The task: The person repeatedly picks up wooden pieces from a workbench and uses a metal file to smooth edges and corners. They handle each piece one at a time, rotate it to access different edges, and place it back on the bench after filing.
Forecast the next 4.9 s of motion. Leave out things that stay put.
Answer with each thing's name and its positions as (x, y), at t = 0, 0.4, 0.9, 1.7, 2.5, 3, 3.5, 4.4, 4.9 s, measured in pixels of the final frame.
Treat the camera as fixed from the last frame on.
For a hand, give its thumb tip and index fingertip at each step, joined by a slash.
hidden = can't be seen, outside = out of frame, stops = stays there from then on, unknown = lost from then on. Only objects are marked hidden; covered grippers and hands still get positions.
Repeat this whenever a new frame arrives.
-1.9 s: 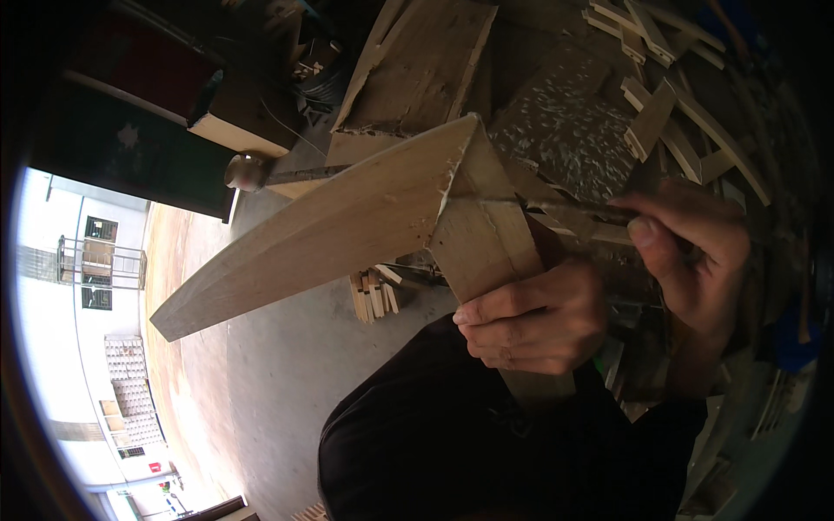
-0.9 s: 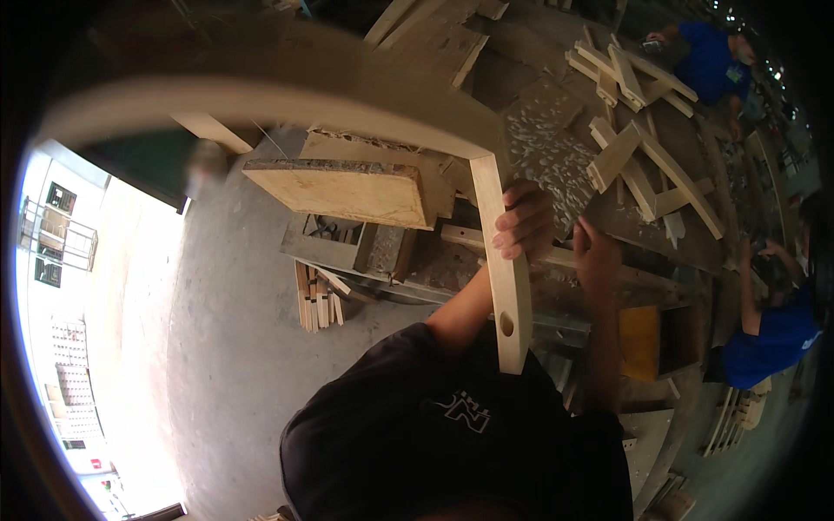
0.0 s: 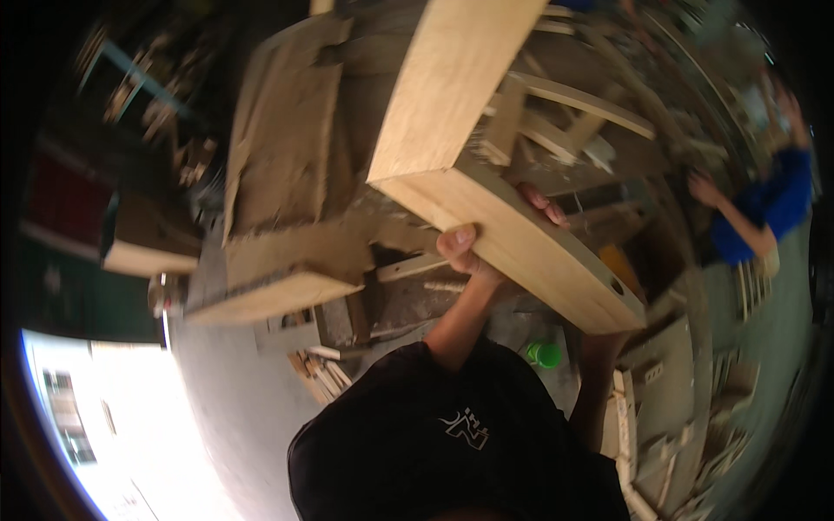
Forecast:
L-shaped wooden piece: (424, 163) (681, 274) (677, 515) outside (667, 506) (654, 488) (688, 494) (661, 515) outside
thin metal file: hidden hidden (709, 509) outside outside outside hidden hidden hidden
left hand: (452, 235)/(518, 179) (643, 360)/(720, 292) (641, 466)/(663, 474) (626, 481)/(623, 505) (601, 421)/(631, 419) (598, 386)/(610, 353) (602, 389)/(610, 359) (591, 433)/(615, 431) (565, 497)/(582, 490)
right hand: (625, 302)/(606, 280) (696, 452)/(723, 431) outside outside (618, 498)/(626, 512) outside (656, 515)/outside outside outside

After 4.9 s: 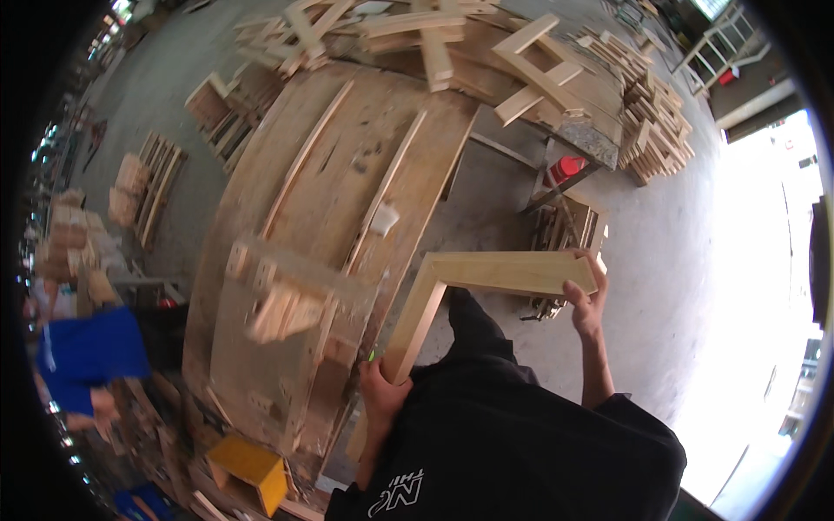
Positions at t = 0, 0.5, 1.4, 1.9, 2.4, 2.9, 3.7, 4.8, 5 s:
L-shaped wooden piece: (437, 270) (645, 21) outside outside outside outside (429, 9) hidden hidden
thin metal file: hidden (648, 138) (654, 96) (613, 60) (597, 56) (604, 62) (486, 96) outside outside
left hand: (406, 376)/(383, 357) (463, 169)/(446, 135) (510, 68)/(496, 56) (422, 28)/(402, 21) (433, 28)/(410, 25) (436, 27)/(412, 19) (442, 243)/(421, 239) outside outside
right hand: (567, 285)/(566, 256) (673, 175)/(655, 168) (662, 102)/(655, 107) (619, 67)/(615, 74) (600, 64)/(600, 70) (608, 73)/(606, 74) (508, 132)/(491, 130) outside outside

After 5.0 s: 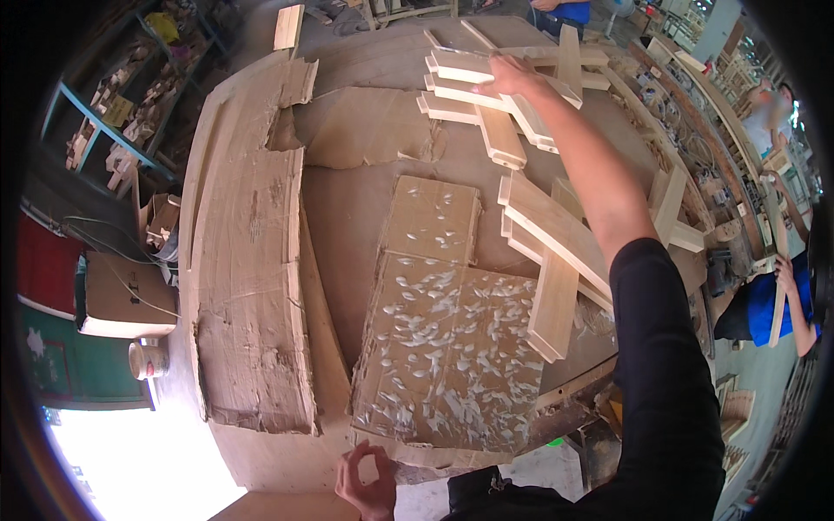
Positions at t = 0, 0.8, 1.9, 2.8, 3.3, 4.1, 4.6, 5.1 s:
thin metal file: (480, 49) hidden outside outside outside outside (493, 437) (503, 439)
L-shaped wooden piece: (502, 74) hidden outside outside outside outside outside outside
left hand: (376, 452)/(364, 443) (738, 466)/(590, 152) unknown

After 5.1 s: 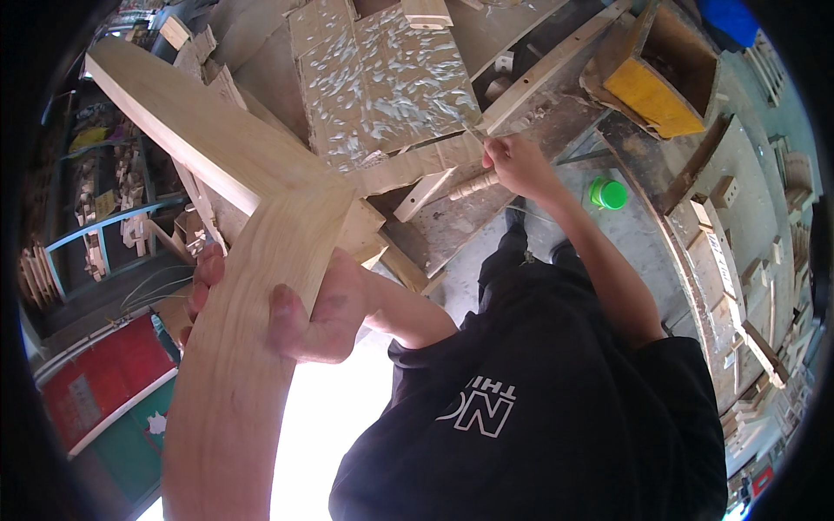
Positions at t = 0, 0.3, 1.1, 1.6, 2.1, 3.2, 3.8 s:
thin metal file: (474, 134) (481, 135) (599, 78) (620, 183) (430, 210) (356, 43) (453, 82)
L-shaped wooden piece: (297, 202) (309, 196) hidden hidden hidden (123, 414) (171, 263)
left hand: (269, 305)/(179, 306) (270, 297)/(183, 284) unknown
right hand: (488, 142)/(492, 164) (503, 153)/(504, 173) (622, 127)/(601, 145) (648, 246)/(645, 207) (526, 251)/(520, 198) (493, 66)/(484, 73) (462, 82)/(487, 98)

